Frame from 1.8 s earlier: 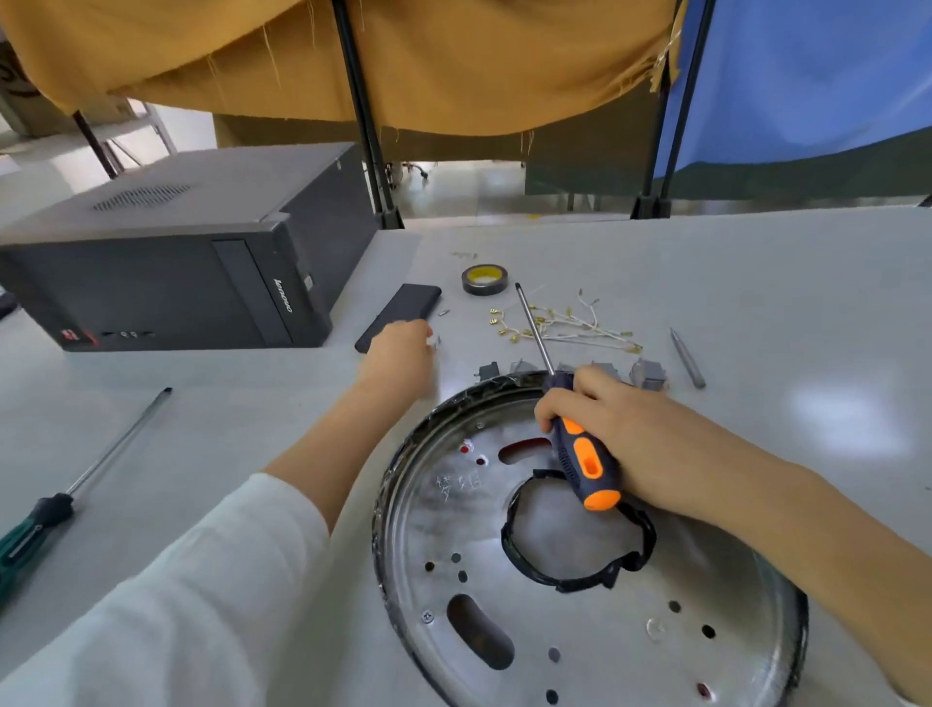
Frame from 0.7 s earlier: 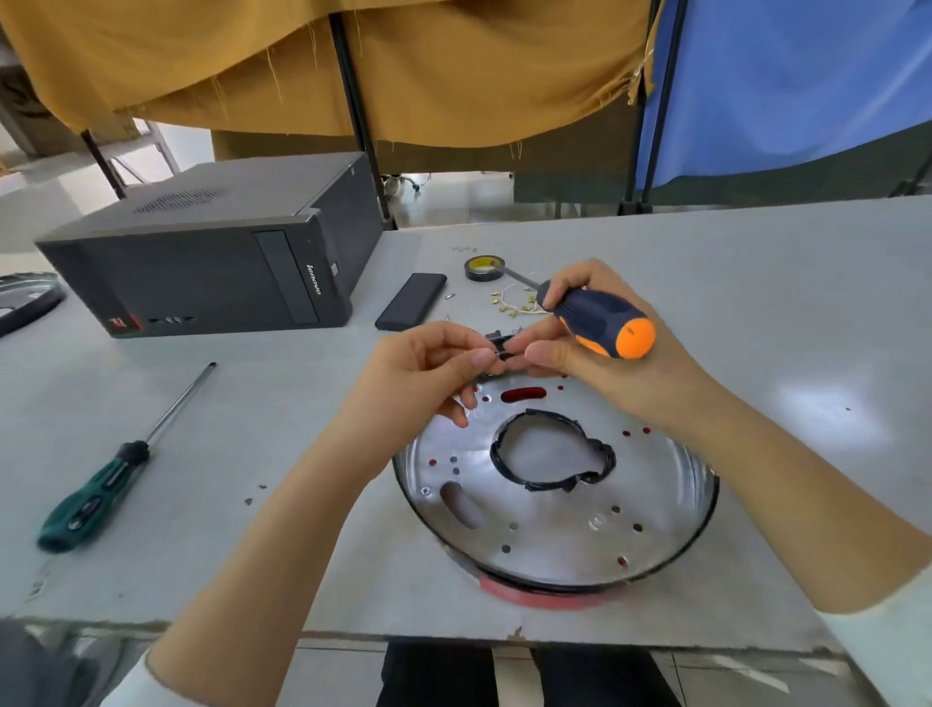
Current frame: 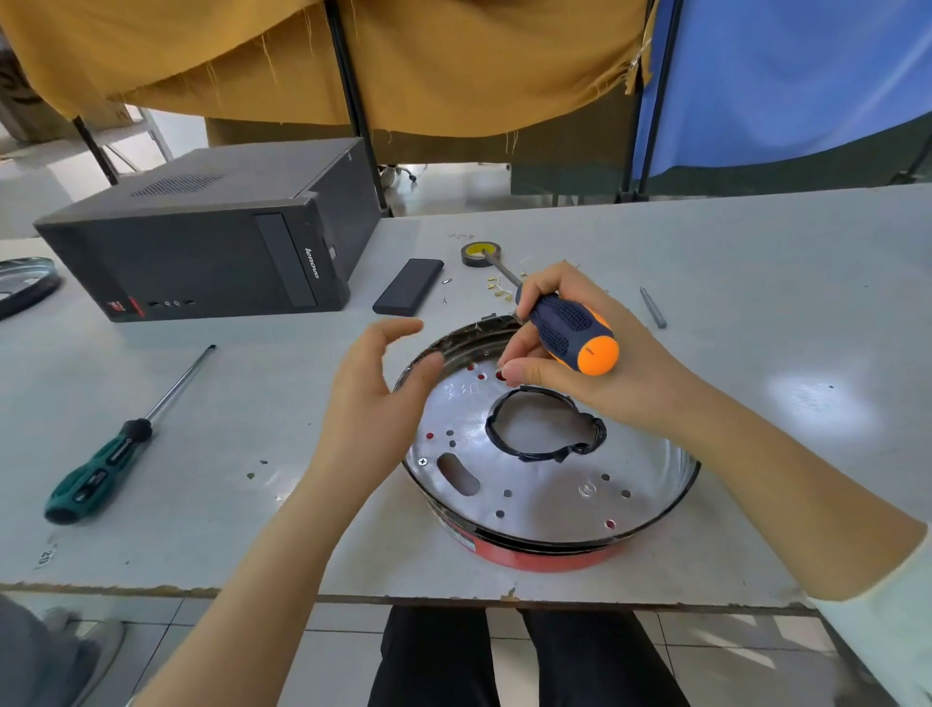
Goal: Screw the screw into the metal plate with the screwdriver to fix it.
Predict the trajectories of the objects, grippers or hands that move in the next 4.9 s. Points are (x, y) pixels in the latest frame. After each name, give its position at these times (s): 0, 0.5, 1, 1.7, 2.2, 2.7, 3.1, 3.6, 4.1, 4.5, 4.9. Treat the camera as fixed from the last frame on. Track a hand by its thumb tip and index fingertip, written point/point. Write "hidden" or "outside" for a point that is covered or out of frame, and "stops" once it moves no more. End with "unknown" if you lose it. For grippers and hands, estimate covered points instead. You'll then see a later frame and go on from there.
orange and navy screwdriver: (550, 312) (563, 329) (560, 361) (556, 379) (559, 373) (570, 313) (565, 299) (648, 289) (657, 292) stops
round metal plate with red base: (548, 439) (555, 423) (544, 417) (539, 413) (543, 412) stops
small screw: (499, 376) (529, 383) hidden hidden hidden (529, 368) (504, 358) (429, 345) (419, 347) stops
left hand: (438, 352)/(428, 321) (437, 374)/(456, 316) (443, 369)/(425, 322) (419, 423)/(375, 366) (427, 422)/(402, 359) (473, 369)/(461, 329) (507, 372)/(523, 352) (422, 350)/(435, 338) (411, 356)/(420, 349) stops
right hand: (506, 367)/(521, 317) (539, 387)/(542, 339) (553, 396)/(533, 375) (529, 401)/(542, 436) (543, 400)/(521, 383) (536, 354)/(542, 317) (518, 352)/(535, 306) (627, 265)/(591, 278) (680, 248)/(624, 283) (670, 247)/(622, 285) (674, 242)/(619, 277)

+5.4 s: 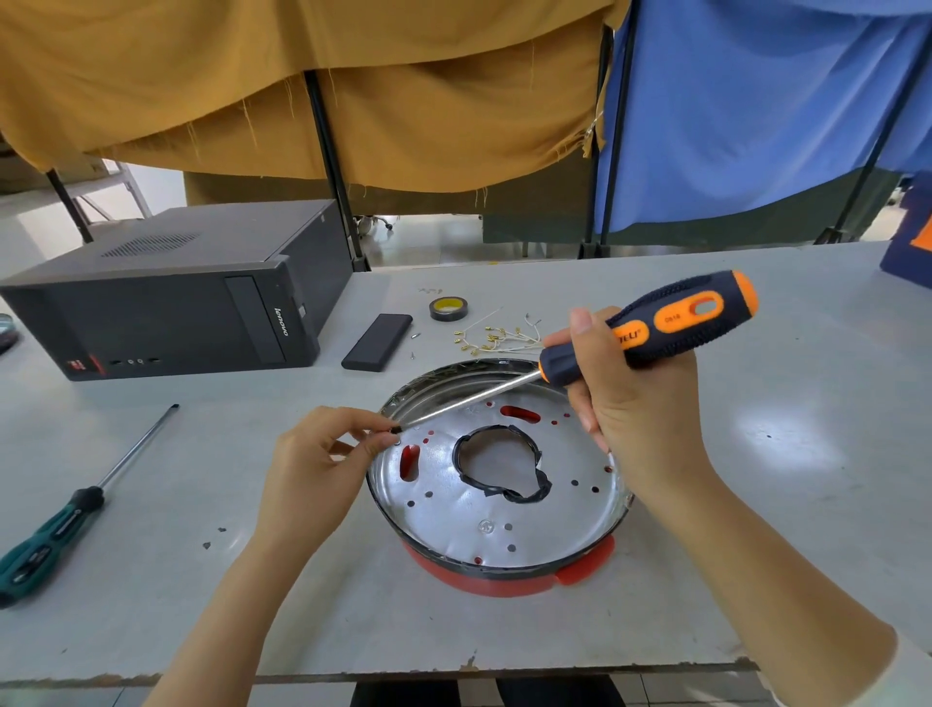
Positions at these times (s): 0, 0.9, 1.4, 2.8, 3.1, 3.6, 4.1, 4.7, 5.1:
orange and navy screwdriver: (582, 359) (473, 354) (470, 363) (455, 369) (467, 370) (467, 371) (471, 370) (471, 372) (457, 367)
small screw: (396, 429) (481, 554) (477, 565) (457, 568) stops
left hand: (390, 436)/(397, 430) (484, 546)/(480, 529) (466, 518)/(480, 522) (402, 448)/(405, 412) (402, 447)/(405, 414) (402, 447)/(409, 422) stops
right hand: (572, 314)/(555, 357) (423, 289)/(458, 355) (414, 303)/(465, 354) (420, 274)/(376, 226) (400, 297)/(411, 268) (397, 299)/(392, 275) (399, 291)/(407, 279) (399, 298)/(418, 274) (385, 281)/(398, 260)

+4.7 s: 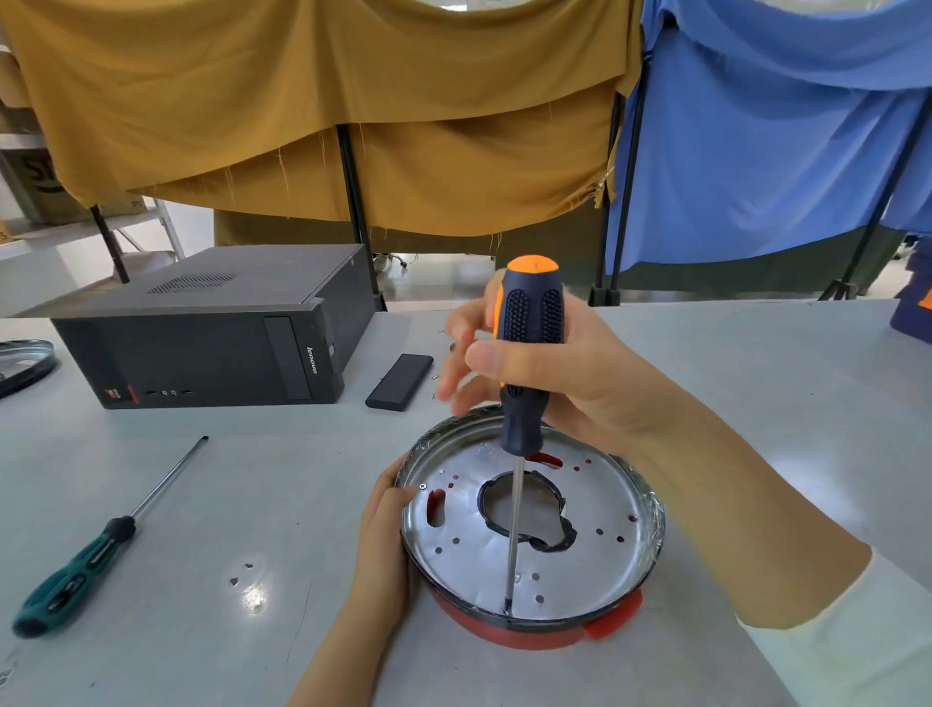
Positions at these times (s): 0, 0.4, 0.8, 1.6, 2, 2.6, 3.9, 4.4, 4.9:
orange and navy screwdriver: (521, 429) (506, 423) (497, 421) (504, 427) (504, 421) (506, 421) (505, 428) (498, 422) (512, 424)
left hand: (429, 491)/(435, 464) (428, 495)/(435, 467) (428, 490)/(433, 459) (432, 494)/(434, 468) (428, 493)/(437, 461) (430, 494)/(436, 464) (430, 500)/(445, 455) (435, 518)/(418, 451) (431, 520)/(421, 451)
right hand: (458, 359)/(477, 339) (445, 343)/(456, 324) (426, 320)/(468, 337) (445, 336)/(440, 331) (441, 312)/(463, 325) (442, 312)/(461, 319) (435, 337)/(464, 347) (430, 315)/(456, 330) (454, 300)/(489, 329)

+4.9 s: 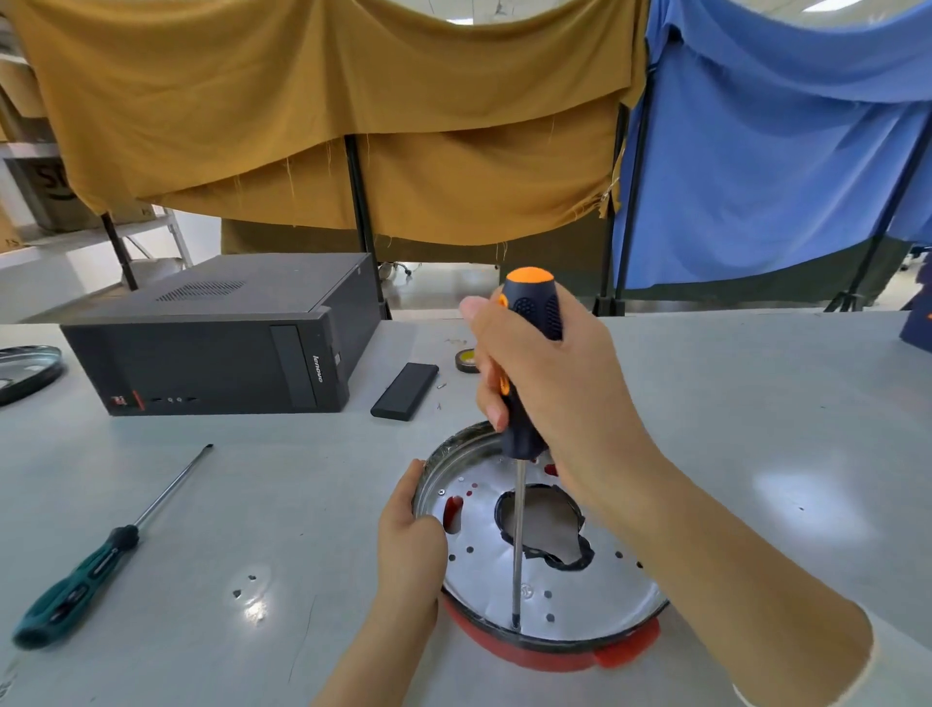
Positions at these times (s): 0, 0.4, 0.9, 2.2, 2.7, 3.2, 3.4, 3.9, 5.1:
orange and navy screwdriver: (523, 439) (499, 443) (515, 448) (520, 447) (506, 453) (520, 457) (509, 444) stops
left hand: (437, 534)/(427, 462) (437, 534)/(421, 461) (441, 531)/(423, 464) (436, 525)/(403, 459) (440, 519)/(407, 455) (440, 523)/(413, 457) (441, 521)/(409, 454) (440, 521)/(414, 454) (443, 517)/(417, 452)
right hand: (465, 313)/(500, 343) (422, 340)/(472, 363) (449, 336)/(484, 353) (460, 318)/(498, 348) (424, 346)/(476, 361) (461, 353)/(482, 357) (448, 319)/(479, 345) (441, 338)/(489, 359) (446, 342)/(503, 361)

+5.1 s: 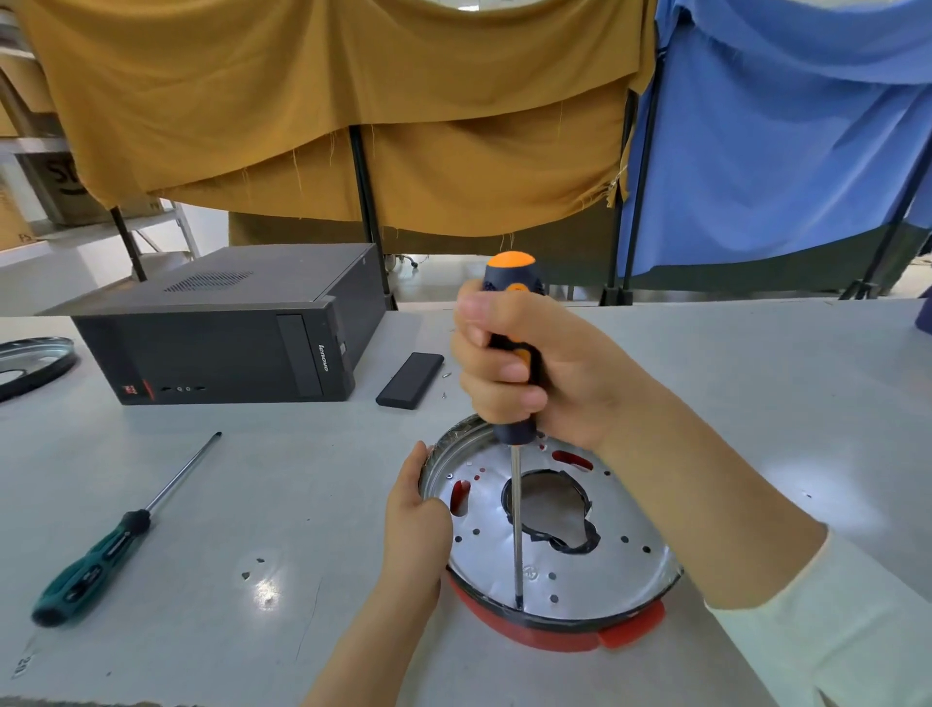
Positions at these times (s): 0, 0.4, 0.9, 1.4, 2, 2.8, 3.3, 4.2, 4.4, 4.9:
orange and navy screwdriver: (514, 426) (528, 432) (517, 427) (533, 428) (517, 429) (508, 436) (523, 439) (476, 401) (467, 407) (466, 396)
round metal plate with red base: (552, 520) (554, 522) (553, 521) (555, 524) (557, 527) (561, 538) (583, 547) (543, 510) (550, 509) (554, 518)
small screw: (520, 606) (518, 609) (518, 606) (518, 609) (518, 610) (516, 627) (506, 627) (478, 566) stops
left hand: (447, 502)/(422, 439) (447, 507)/(427, 444) (447, 505)/(421, 439) (451, 506)/(426, 437) (441, 514)/(432, 436) (456, 541)/(458, 465) (449, 531)/(454, 457) (448, 519)/(456, 452) stops
right hand: (446, 322)/(504, 342) (462, 330)/(484, 346) (440, 313)/(484, 341) (480, 295)/(509, 328) (457, 300)/(497, 345) (441, 311)/(477, 349) (476, 302)/(502, 346) (420, 321)/(450, 332) (405, 315)/(443, 340) (400, 311)/(432, 334)

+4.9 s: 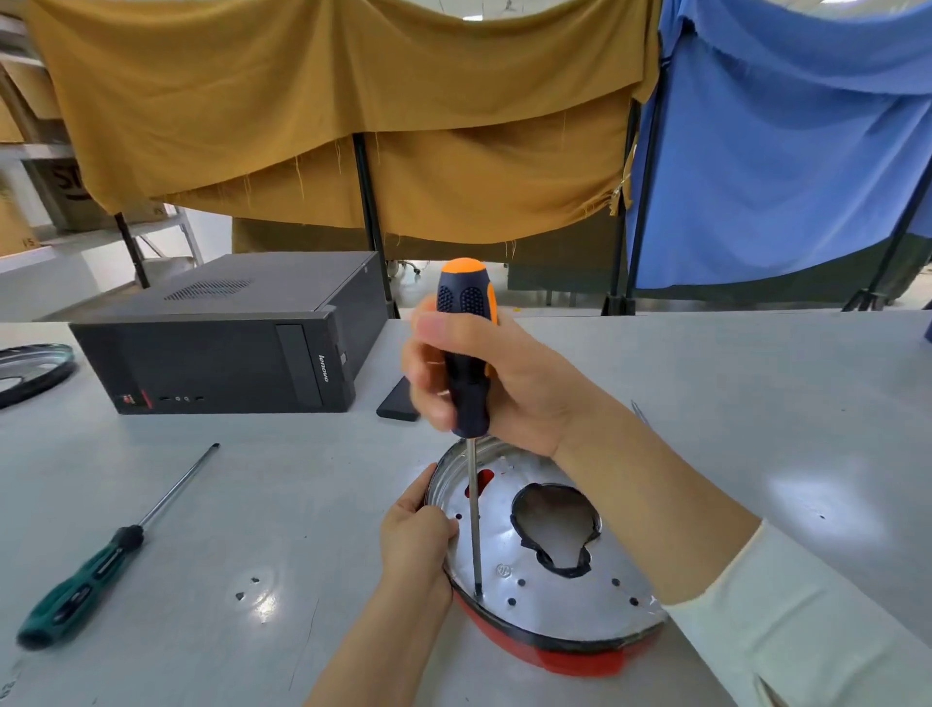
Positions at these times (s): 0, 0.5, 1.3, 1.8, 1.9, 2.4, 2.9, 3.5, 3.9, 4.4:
orange and navy screwdriver: (470, 420) (469, 427) (648, 380) (549, 426) (546, 436) (554, 439) (554, 440) (550, 459) (546, 463) (543, 484)
round metal plate with red base: (559, 539) (570, 541) (559, 538) (550, 537) (551, 538) (551, 538) (551, 538) (533, 544) stops
small screw: (479, 595) (480, 595) (455, 575) (455, 575) (455, 575) (455, 575) (455, 575) (455, 575) hidden hidden
small screw: (449, 409) (449, 409) (449, 409) (449, 409) (449, 409) hidden hidden (465, 426) (463, 492) (484, 473)
left hand: (451, 544)/(456, 463) (451, 538)/(452, 465) (440, 527)/(444, 465) (431, 489)/(441, 456) (427, 448)/(434, 441) (448, 404)/(455, 390) (438, 401)/(448, 405) (452, 423)/(464, 425) (449, 487)/(462, 494) (476, 472)/(483, 474)
right hand: (402, 329)/(435, 354) (404, 317)/(442, 347) (666, 300)/(622, 352) (540, 452)/(541, 444) (542, 471)/(519, 444) (561, 473)/(533, 451) (558, 473)/(534, 453) (551, 481)/(524, 457) (544, 516)/(522, 478) (535, 584)/(524, 497)

